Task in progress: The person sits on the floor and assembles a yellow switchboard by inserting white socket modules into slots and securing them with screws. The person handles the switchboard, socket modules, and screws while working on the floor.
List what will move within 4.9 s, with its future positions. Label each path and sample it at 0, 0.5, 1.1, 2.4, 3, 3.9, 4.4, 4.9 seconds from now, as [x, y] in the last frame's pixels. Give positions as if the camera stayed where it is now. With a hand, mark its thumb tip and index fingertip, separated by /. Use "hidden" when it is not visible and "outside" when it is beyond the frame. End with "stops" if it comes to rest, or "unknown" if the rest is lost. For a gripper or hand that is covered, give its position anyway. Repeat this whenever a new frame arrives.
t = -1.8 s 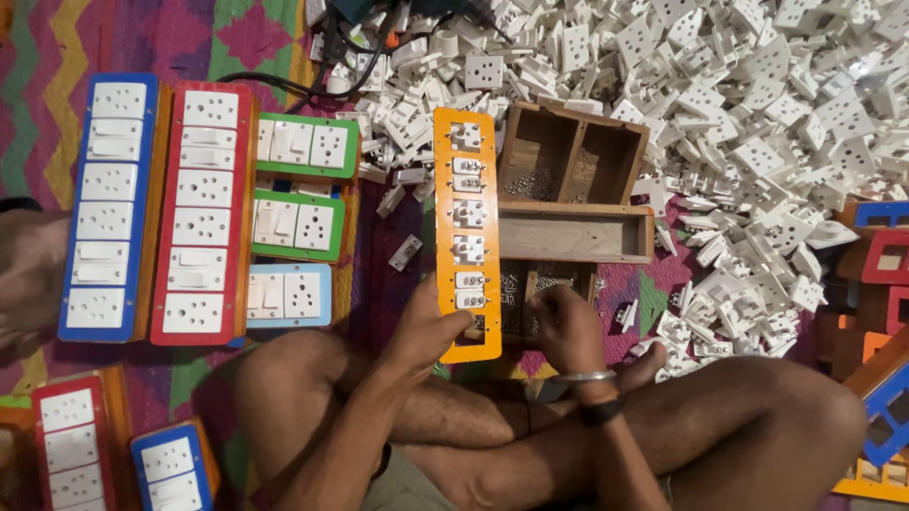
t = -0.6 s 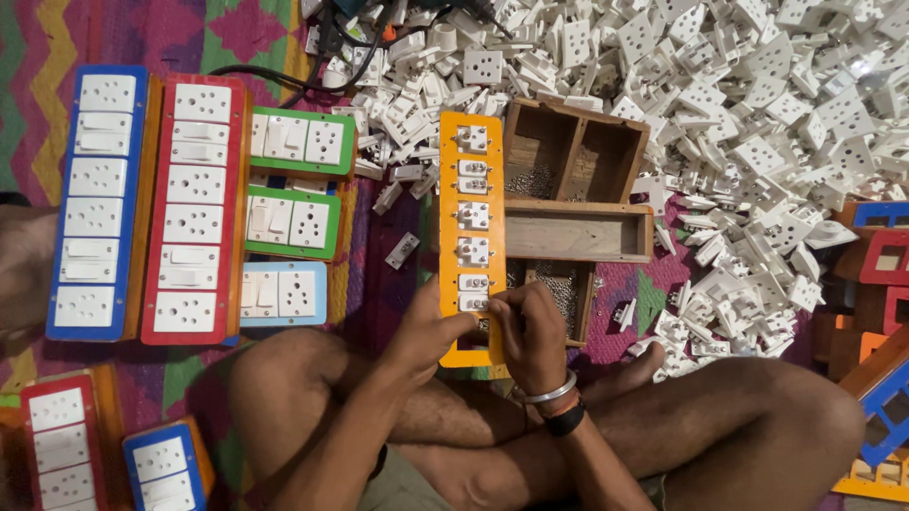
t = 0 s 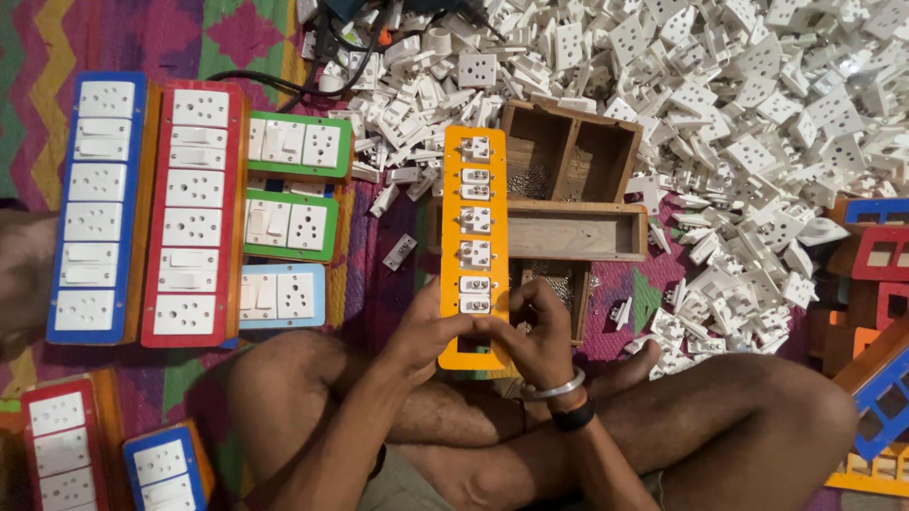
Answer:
yellow switchboard plate: [474, 247] [461, 246] [430, 223] [422, 209] [440, 223] [453, 215] [463, 217] [466, 224]
white socket module: hidden hidden hidden hidden hidden [513, 306] [506, 315] [474, 328]
left hand: [477, 322]/[482, 281] [468, 314]/[474, 272] [448, 303]/[447, 258] [437, 293]/[436, 252] [444, 303]/[448, 257] [458, 307]/[465, 258] [464, 309]/[469, 259] [465, 310]/[473, 260]
right hand: [477, 315]/[509, 301] [505, 329]/[507, 287] [561, 331]/[562, 329] [698, 235]/[727, 206] [757, 216]/[784, 206] [532, 291]/[509, 279] [506, 309]/[500, 290] [498, 317]/[479, 305]

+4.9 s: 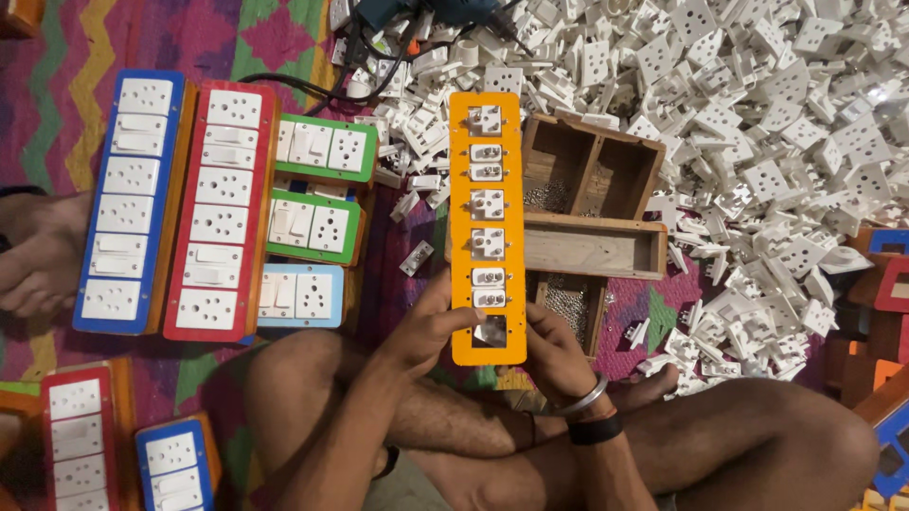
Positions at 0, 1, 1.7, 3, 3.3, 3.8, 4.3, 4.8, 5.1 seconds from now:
yellow switchboard plate: [487, 229] [485, 226] [488, 225] [466, 212] [474, 217] [478, 221] stops
right hand: [514, 322]/[495, 309] [529, 318]/[496, 315] [550, 333]/[557, 320] [518, 327]/[517, 304] [514, 321]/[508, 312] [518, 326]/[510, 315] [516, 321]/[510, 308] [521, 319]/[511, 314] [518, 317]/[536, 296]

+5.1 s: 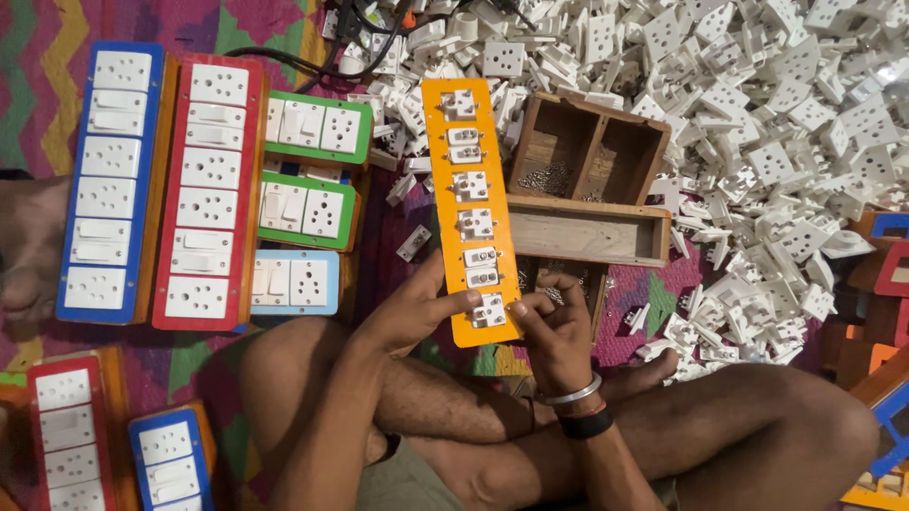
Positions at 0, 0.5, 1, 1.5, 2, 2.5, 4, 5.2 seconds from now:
right hand: [518, 307]/[536, 285] [524, 303]/[531, 287] [559, 320]/[564, 320] [551, 305]/[551, 305] [527, 303]/[525, 300] [526, 307]/[527, 295] [528, 322]/[523, 307] [521, 322]/[520, 308]

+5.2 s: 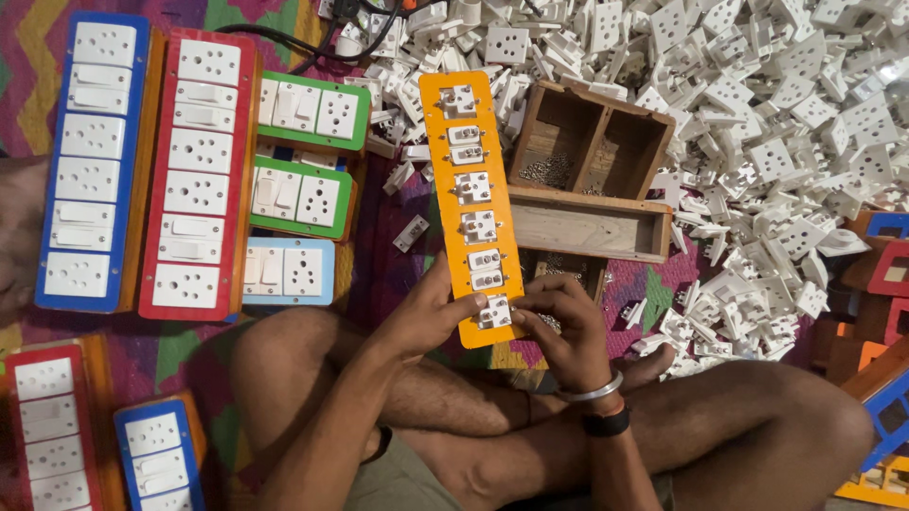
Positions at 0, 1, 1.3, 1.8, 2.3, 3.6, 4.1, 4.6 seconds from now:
yellow switchboard plate: [474, 210] [479, 215] [463, 210] [462, 202] [464, 205] [535, 223] [519, 312] [535, 307]
white socket module: [493, 312] [493, 315] [487, 304] [488, 296] [490, 296] [529, 341] [610, 391] [628, 297]
left hand: [485, 301]/[479, 254] [485, 304]/[484, 250] [477, 291]/[474, 242] [477, 285]/[473, 235] [480, 284]/[477, 234] [541, 372]/[520, 279] [513, 339]/[518, 275] [533, 300]/[510, 284]
right hand: [517, 315]/[516, 301] [518, 327]/[519, 310] [514, 344]/[509, 316] [504, 347]/[515, 307] [508, 342]/[520, 289] [532, 285]/[528, 245] [566, 318]/[535, 312] [698, 252]/[604, 266]

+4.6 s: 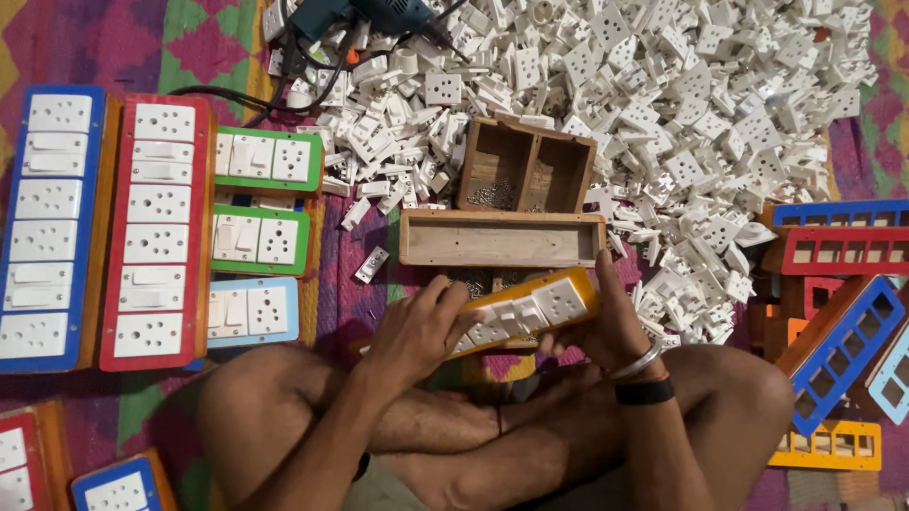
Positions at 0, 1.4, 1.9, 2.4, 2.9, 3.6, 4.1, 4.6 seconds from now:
yellow switchboard plate: [483, 321] [434, 280] [430, 285] [434, 288] [437, 288] [450, 294] [480, 287] [421, 269]
white socket module: [560, 301] [497, 216] [494, 223] [507, 235] [511, 239] [527, 252] [534, 263] hidden
left hand: [479, 314]/[458, 303] [429, 247]/[417, 260] [429, 249]/[414, 263] [442, 256]/[430, 258] [450, 262]/[432, 267] [457, 268]/[435, 277] [493, 336]/[519, 265] [436, 278]/[407, 197]
right hand: [608, 256]/[538, 278] [459, 328]/[456, 304] [502, 301]/[501, 313] [518, 251]/[511, 243] [518, 236]/[520, 229] [525, 237]/[537, 232] [555, 242]/[546, 233] [519, 300]/[518, 292]

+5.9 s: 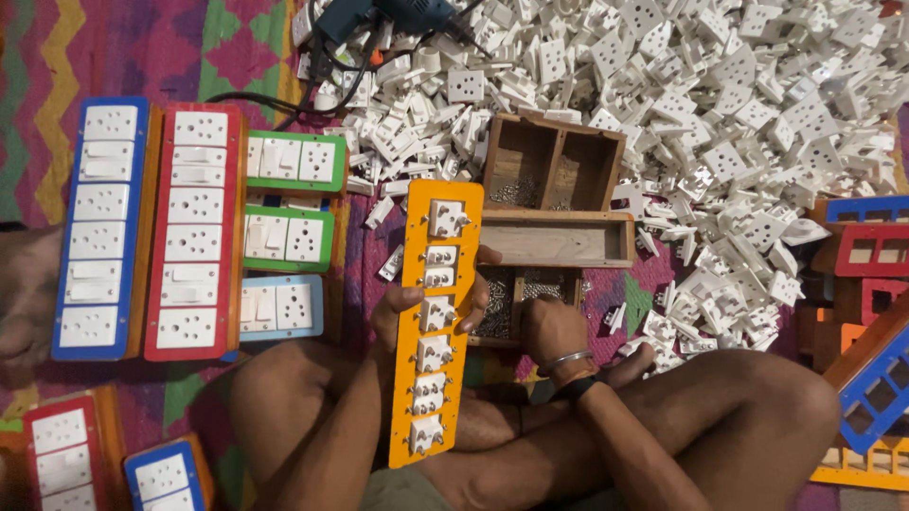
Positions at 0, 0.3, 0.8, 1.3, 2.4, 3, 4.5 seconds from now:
yellow switchboard plate: [436, 324] [437, 328] [449, 333] [455, 336] [461, 337] [462, 336] [452, 355]
white socket module: [447, 219] [451, 225] [473, 241] [480, 245] [485, 249] [486, 248] [483, 263]
left hand: [413, 297]/[480, 253] [416, 300]/[491, 259] [430, 310]/[493, 298] [436, 315]/[495, 302] [443, 314]/[501, 286] [447, 316]/[505, 291] [431, 323]/[497, 292]
right hand: [524, 321]/[526, 323] [524, 306]/[540, 315] [521, 253]/[515, 254] [517, 252]/[510, 253] [522, 254]/[513, 259] [523, 256]/[514, 261] [491, 289]/[507, 253]

